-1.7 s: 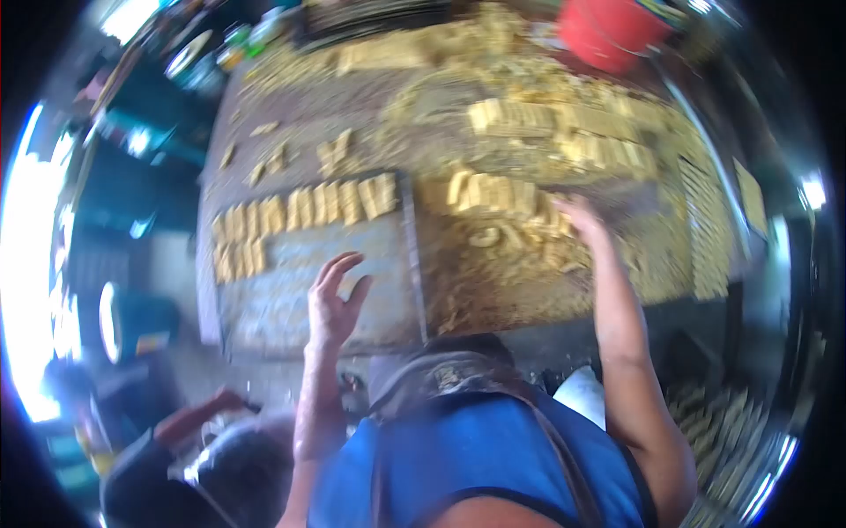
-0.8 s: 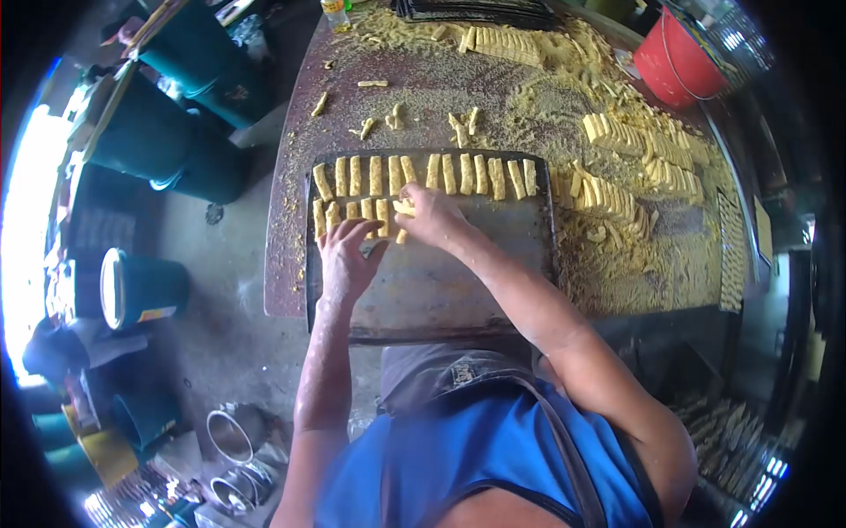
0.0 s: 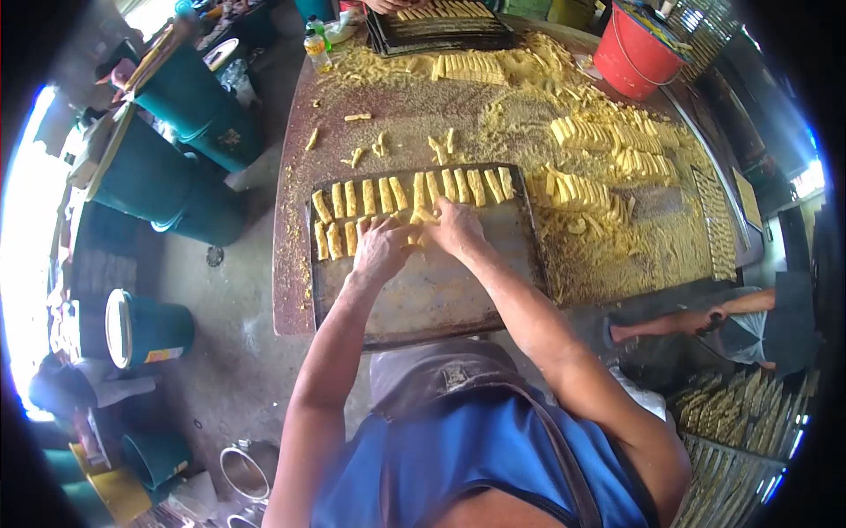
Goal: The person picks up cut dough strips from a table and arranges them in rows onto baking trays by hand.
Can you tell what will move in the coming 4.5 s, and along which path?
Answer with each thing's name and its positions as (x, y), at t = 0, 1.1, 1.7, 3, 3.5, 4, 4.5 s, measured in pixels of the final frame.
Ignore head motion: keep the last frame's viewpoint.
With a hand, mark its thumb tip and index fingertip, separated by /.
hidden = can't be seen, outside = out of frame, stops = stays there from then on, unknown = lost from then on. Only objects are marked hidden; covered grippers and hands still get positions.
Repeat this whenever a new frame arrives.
bunch of yellow dough strips: (422, 222) (470, 223) (452, 219) (420, 228) stops
bunch of yellow dough strips: hidden hidden hidden (584, 204) (482, 214) (507, 214) (520, 208)
left hand: (419, 251)/(416, 227) (458, 236)/(456, 217) (441, 240)/(442, 221) (448, 219)/(443, 204) (473, 245)/(474, 223) (500, 239)/(498, 219) (502, 237)/(506, 217)
right hand: (429, 226)/(438, 208) (464, 228)/(475, 207) (454, 220)/(457, 210) (581, 196)/(574, 196) (477, 214)/(497, 208) (503, 213)/(512, 209) (513, 209)/(523, 206)

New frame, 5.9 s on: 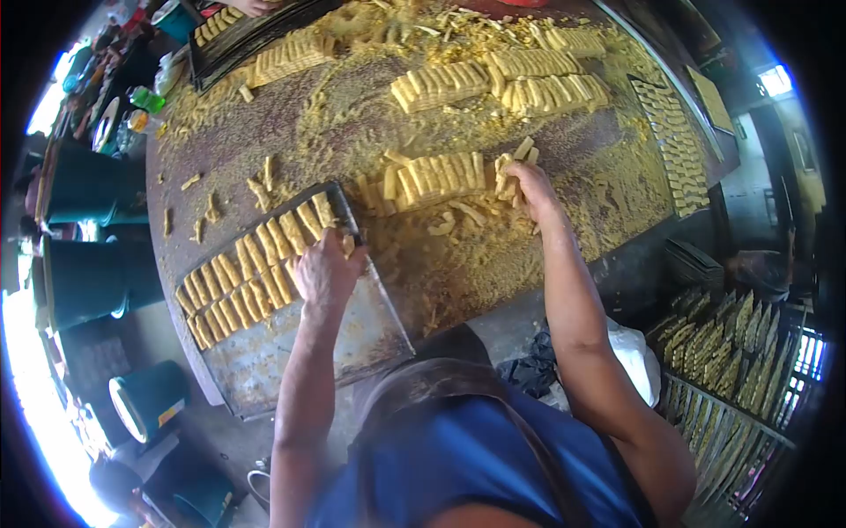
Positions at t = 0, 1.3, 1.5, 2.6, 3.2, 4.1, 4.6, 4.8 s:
bunch of yellow dough strips: (506, 178) (213, 358) (216, 361) (224, 368) (215, 364) (220, 353) stops
broken dough strip pieces: hidden hidden hidden hidden (177, 236) (168, 219) stops
left hand: (360, 250)/(337, 240) (201, 362)/(204, 356) (201, 365)/(200, 356) (220, 384)/(207, 364) (136, 274)/(138, 263) (213, 389)/(203, 374) (213, 381)/(209, 370) (204, 384)/(196, 366)
right hand: (505, 167)/(504, 170) (205, 370)/(215, 347) (213, 364)/(227, 347) (237, 361)/(241, 345) (209, 365)/(210, 346) (221, 357)/(224, 343) (228, 360)/(230, 348) (228, 360)/(231, 345)

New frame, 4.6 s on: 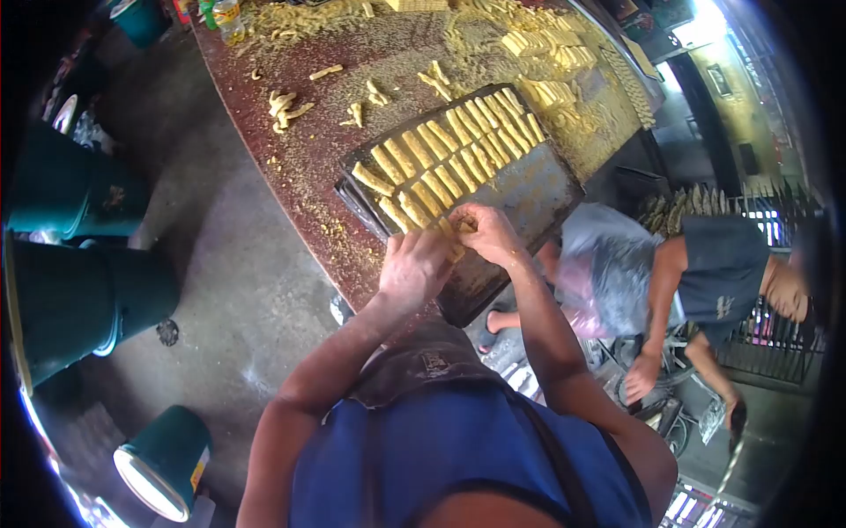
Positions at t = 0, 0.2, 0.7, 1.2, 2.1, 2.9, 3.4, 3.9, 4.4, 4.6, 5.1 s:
bunch of yellow dough strips: (457, 228) (459, 228) (438, 242) stops
bunch of yellow dough strips: hidden hidden hidden (576, 96) (557, 101) (533, 169) (481, 201) (489, 190) (502, 182) (505, 183) (462, 209)
left hand: (448, 267)/(450, 246) (441, 273)/(436, 244) (441, 271)/(440, 246) (401, 203)/(398, 190) (417, 269)/(412, 261) (404, 255)/(404, 244) (490, 237)/(484, 217) (514, 225)/(509, 205) (524, 212)/(518, 198) (529, 207)/(523, 194) (529, 184)/(517, 182)
right hand: (456, 236)/(456, 220) (467, 229)/(469, 208) (462, 226)/(465, 212) (584, 106)/(581, 106) (547, 85)/(541, 93) (527, 163)/(521, 150) (484, 207)/(485, 187) (500, 201)/(490, 187) (509, 186)/(511, 174) (512, 183)/(513, 174) (530, 149)/(526, 142)

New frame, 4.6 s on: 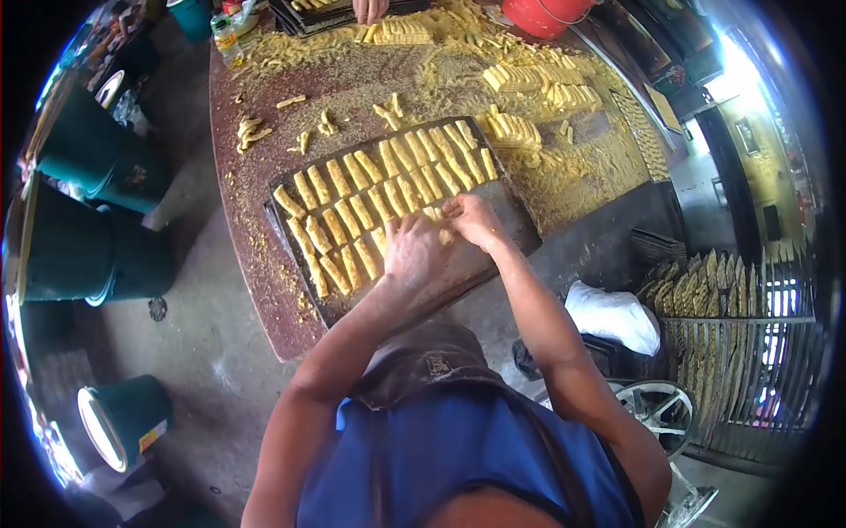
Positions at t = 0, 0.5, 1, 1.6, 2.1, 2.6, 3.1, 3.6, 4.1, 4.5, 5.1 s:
bunch of yellow dough strips: (439, 220) (403, 239) stops
thin dough strip: hidden (455, 190) (451, 147) (367, 80) stops
bunch of yellow dough strips: hidden (534, 132) (534, 132) (529, 136) (551, 135) (451, 203) (468, 198) (461, 207) (480, 193) (482, 192) (502, 183)
left hand: (445, 246)/(439, 231) (443, 219)/(432, 217) (446, 245)/(442, 219) (531, 156)/(528, 127) (518, 142)/(518, 125) (450, 247)/(442, 225) (479, 240)/(472, 212) (469, 230)/(466, 208) (469, 235)/(462, 213) (483, 231)/(476, 208) (496, 216)/(494, 195)
right hand: (443, 220)/(447, 211) (466, 184)/(466, 177) (482, 140)/(479, 141) (526, 127)/(532, 137) (560, 126)/(550, 129) (443, 213)/(457, 190) (471, 207)/(473, 183) (465, 218)/(472, 196) (480, 194)/(478, 182) (485, 199)/(487, 180) (504, 183)/(507, 175)

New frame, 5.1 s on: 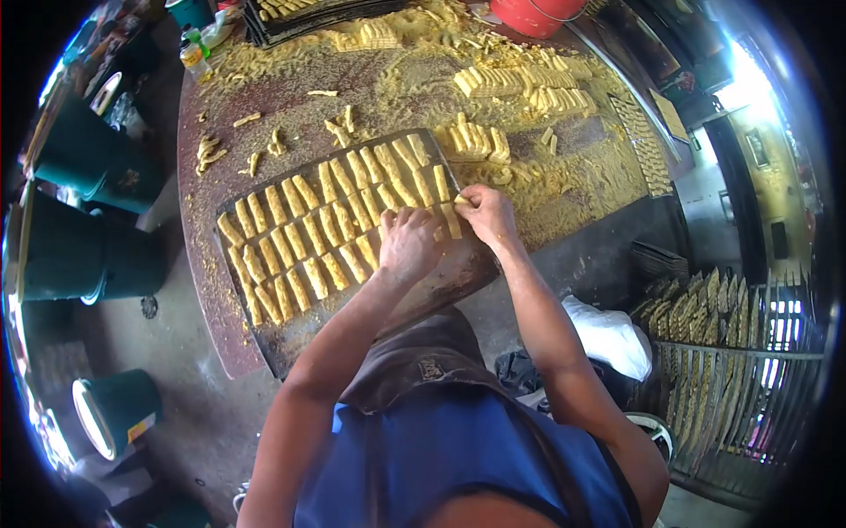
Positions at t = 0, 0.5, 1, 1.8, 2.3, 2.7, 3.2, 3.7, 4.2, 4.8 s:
bunch of yellow dough strips: (460, 203) (427, 229) stops
single dough strip: hidden (489, 203) (290, 340) (269, 348) stops
bunch of yellow dough strips: hidden hidden (498, 145) (498, 145) (492, 141) (490, 149) (446, 199) (288, 330) (314, 318) (347, 309)
left hand: (441, 245)/(439, 221) (451, 235)/(444, 211) (231, 329)/(226, 320) (362, 227)/(368, 215) (488, 163)/(488, 131) (487, 164)/(487, 137) (221, 282)/(214, 265) (257, 362)/(248, 344) (296, 368)/(282, 348) (321, 356)/(313, 332)
right hand: (456, 205)/(462, 195) (487, 196)/(487, 191) (291, 346)/(291, 337) (508, 139)/(514, 138) (486, 129)/(487, 140) (494, 141)/(497, 138) (456, 182)/(443, 179) (283, 344)/(287, 318) (301, 333)/(309, 304) (341, 320)/(349, 303)

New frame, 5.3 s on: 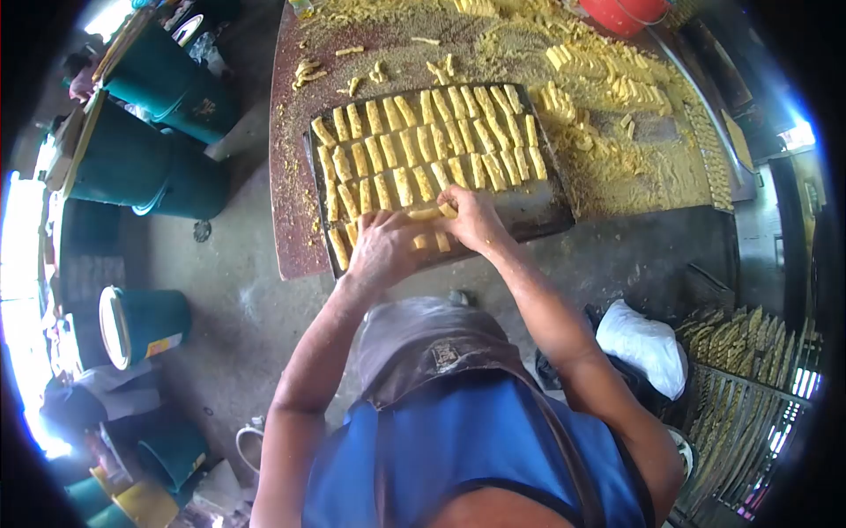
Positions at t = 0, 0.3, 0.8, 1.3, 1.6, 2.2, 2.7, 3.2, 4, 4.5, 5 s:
bunch of yellow dough strips: (428, 214) (417, 217) (444, 213) (475, 206) (437, 213) (437, 213) (437, 213) (437, 213) (437, 213) (437, 213) hidden
bunch of yellow dough strips: hidden hidden hidden (571, 103) (571, 103) (578, 116) (589, 119) (500, 154) (503, 202) (521, 203) (518, 201)
left hand: (427, 251)/(427, 226) (406, 243)/(399, 221) (439, 249)/(437, 229) (458, 243)/(458, 218) (446, 180)/(446, 165) (569, 131)/(561, 107) (551, 122)/(552, 107) (483, 147)/(484, 151) (493, 203)/(485, 193) (515, 231)/(517, 209) (509, 205)/(501, 202)
right hand: (434, 221)/(443, 201) (419, 216)/(419, 195) (452, 227)/(456, 215) (471, 208)/(471, 201) (567, 155)/(569, 152) (575, 112)/(576, 115) (586, 102)/(581, 103) (496, 154)/(496, 150) (502, 211)/(508, 198) (520, 201)/(527, 190) (594, 147)/(590, 141)

